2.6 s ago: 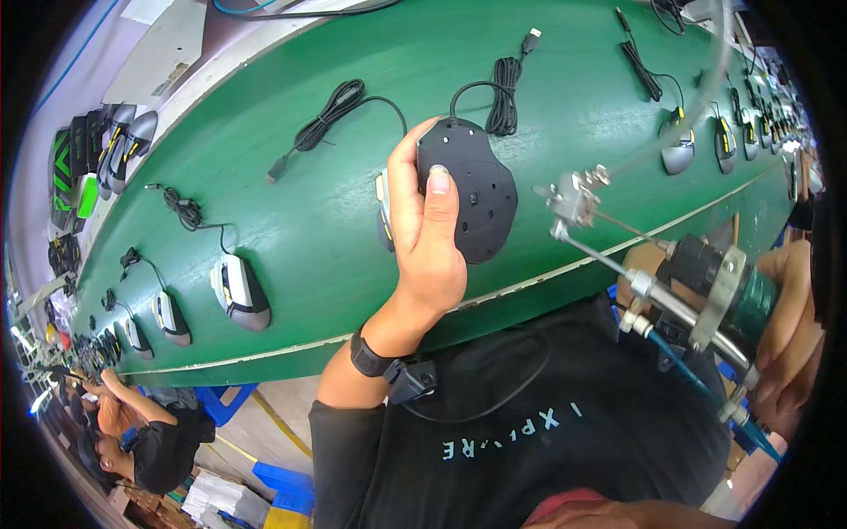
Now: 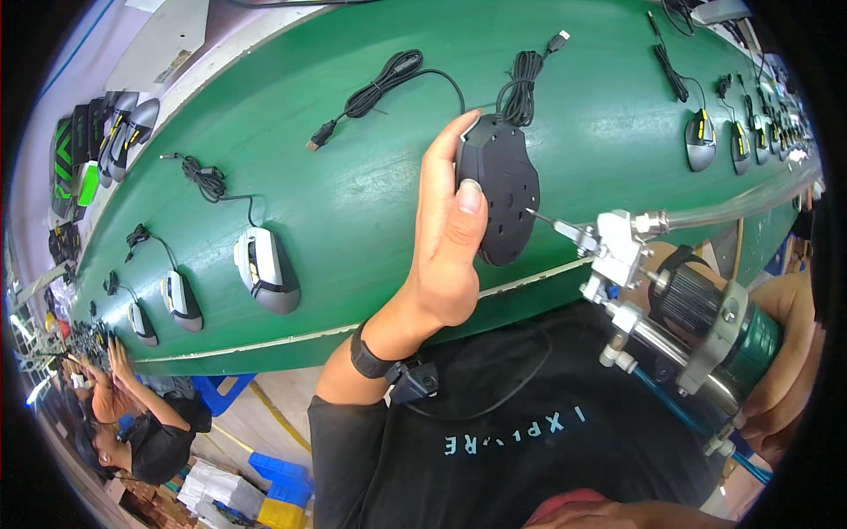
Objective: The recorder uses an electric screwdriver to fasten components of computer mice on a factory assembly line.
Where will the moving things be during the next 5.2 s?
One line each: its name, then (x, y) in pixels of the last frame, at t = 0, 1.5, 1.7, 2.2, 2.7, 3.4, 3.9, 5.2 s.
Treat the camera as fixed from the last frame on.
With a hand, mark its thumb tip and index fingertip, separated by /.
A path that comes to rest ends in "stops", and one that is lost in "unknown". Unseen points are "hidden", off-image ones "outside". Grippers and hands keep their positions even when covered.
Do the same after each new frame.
green electric screwdriver with screw feeder: (715, 331) (733, 341) (677, 354) (630, 344) (726, 374) (790, 381) (804, 319) (658, 278)
grey and black wired mouse: (499, 189) (440, 184) (439, 188) (431, 195) (499, 137) (555, 145) (581, 150) (581, 150)
grey and black wired mouse: (481, 185) (481, 185) (481, 185) (481, 185) hidden hidden hidden (483, 216)
left hand: (467, 181)/(473, 119) (386, 145)/(426, 115) (376, 154)/(425, 114) (367, 168)/(411, 128) (522, 149)/(484, 102) (486, 168)/(448, 123) (402, 184)/(395, 151) (500, 205)/(485, 153)

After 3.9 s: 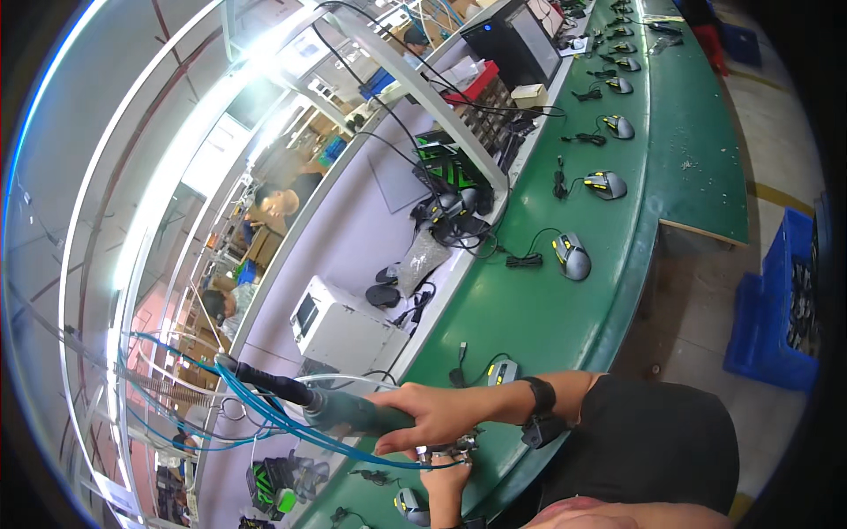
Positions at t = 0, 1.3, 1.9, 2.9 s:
green electric screwdriver with screw feeder: (377, 421) (427, 440) (438, 439) (443, 443)
grey and black wired mouse: hidden (442, 453) (433, 455) (427, 462)
left hand: (457, 455)/(448, 443) (474, 442)/(461, 425) (466, 446)/(455, 429) (461, 455)/(451, 439)
right hand: (379, 451)/(355, 428) (417, 470)/(401, 444) (422, 467)/(426, 462) (431, 467)/(428, 469)

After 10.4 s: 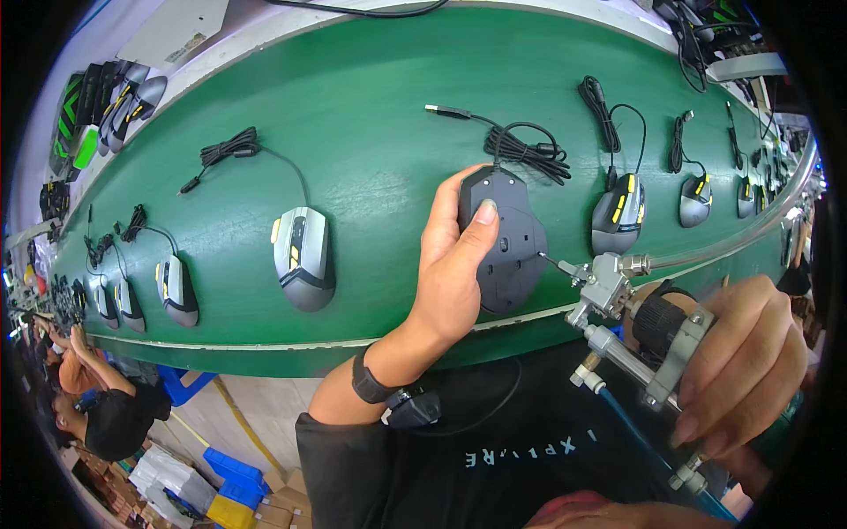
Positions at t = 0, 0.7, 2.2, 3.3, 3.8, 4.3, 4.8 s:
green electric screwdriver with screw feeder: (686, 344) (696, 385) (602, 431) (578, 446) (685, 449) (670, 519) (686, 478)
grey and black wired mouse: (504, 241) (508, 243) (439, 244) (414, 249) (399, 235) (464, 228) (553, 218)
left hand: (486, 204)/(491, 169) (476, 197)/(506, 169) (392, 198)/(441, 171) (367, 202)/(412, 171) (349, 192)/(388, 167) (475, 228)/(453, 182) (466, 215)/(454, 162)
right hand: (695, 436)/(697, 431) (709, 488)/(711, 479) outside outside outside unknown

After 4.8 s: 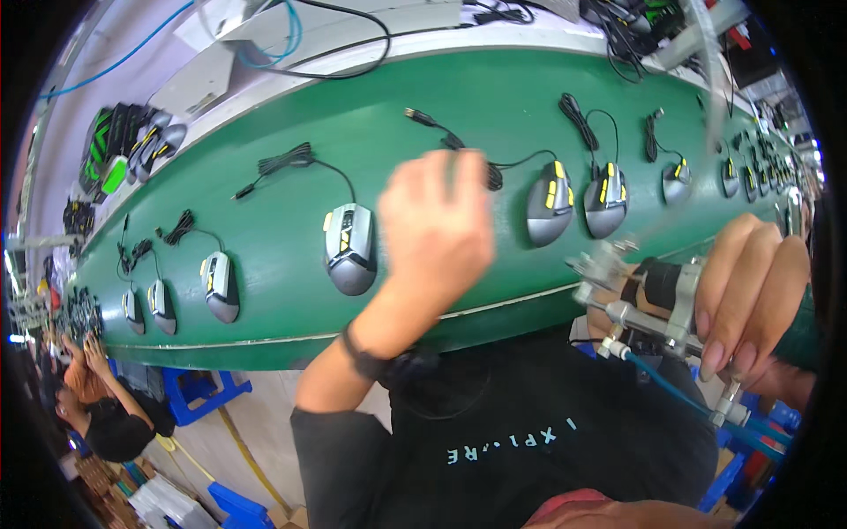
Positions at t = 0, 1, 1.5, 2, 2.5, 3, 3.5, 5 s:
green electric screwdriver with screw feeder: (691, 294) (604, 261) (564, 242) (692, 302) (532, 289) (473, 294) (566, 344) (491, 362)
grey and black wired mouse: (351, 249) (421, 241) (435, 257) (431, 255) (420, 272) (394, 263) (369, 254) (316, 260)
left hand: (480, 200)/(468, 155) (425, 226)/(424, 199) (442, 241)/(444, 218) (431, 240)/(429, 215) (428, 259)/(430, 232) unknown
right hand: (741, 399)/(756, 366) (666, 366)/(684, 360) (583, 338)/(609, 344) (710, 407)/(723, 398) (534, 419)/(556, 422) (445, 446)/(497, 448) (537, 483)/(557, 499) (485, 508)/(483, 521)

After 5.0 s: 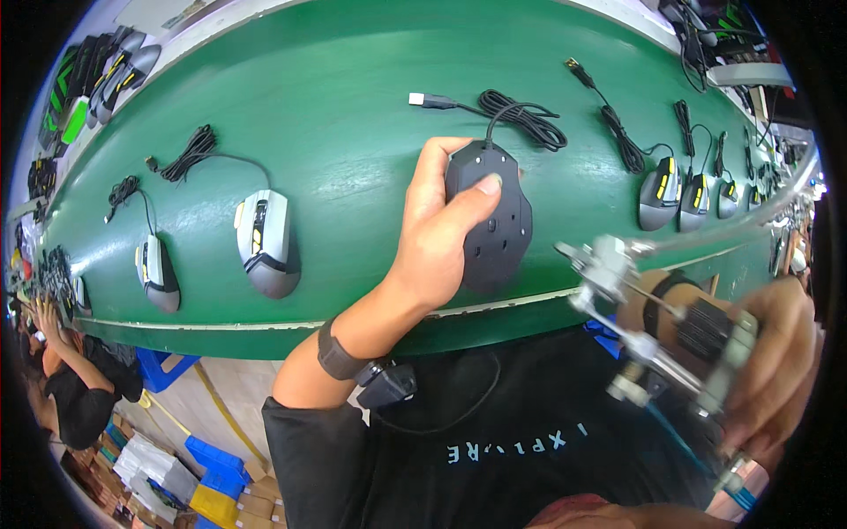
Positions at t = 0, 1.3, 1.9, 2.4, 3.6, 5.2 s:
green electric screwdriver with screw feeder: (728, 350) (687, 403) (618, 406) (725, 415) hidden (653, 331)
grey and black wired mouse: (490, 218) (487, 215) (431, 230) (461, 196) hidden (599, 193)
grey and black wired mouse: (267, 242) (267, 242) (267, 242) (267, 242) (278, 226) (442, 236)
left hand: (488, 166)/(497, 153) (430, 147)/(480, 148) (393, 159)/(450, 150) (462, 143)/(456, 127) (307, 239)/(254, 180) (463, 221)/(456, 167)
right hand: (747, 433)/(748, 439) (713, 499)/(703, 500) (647, 517)/(644, 518) (729, 497)/(725, 501) unknown

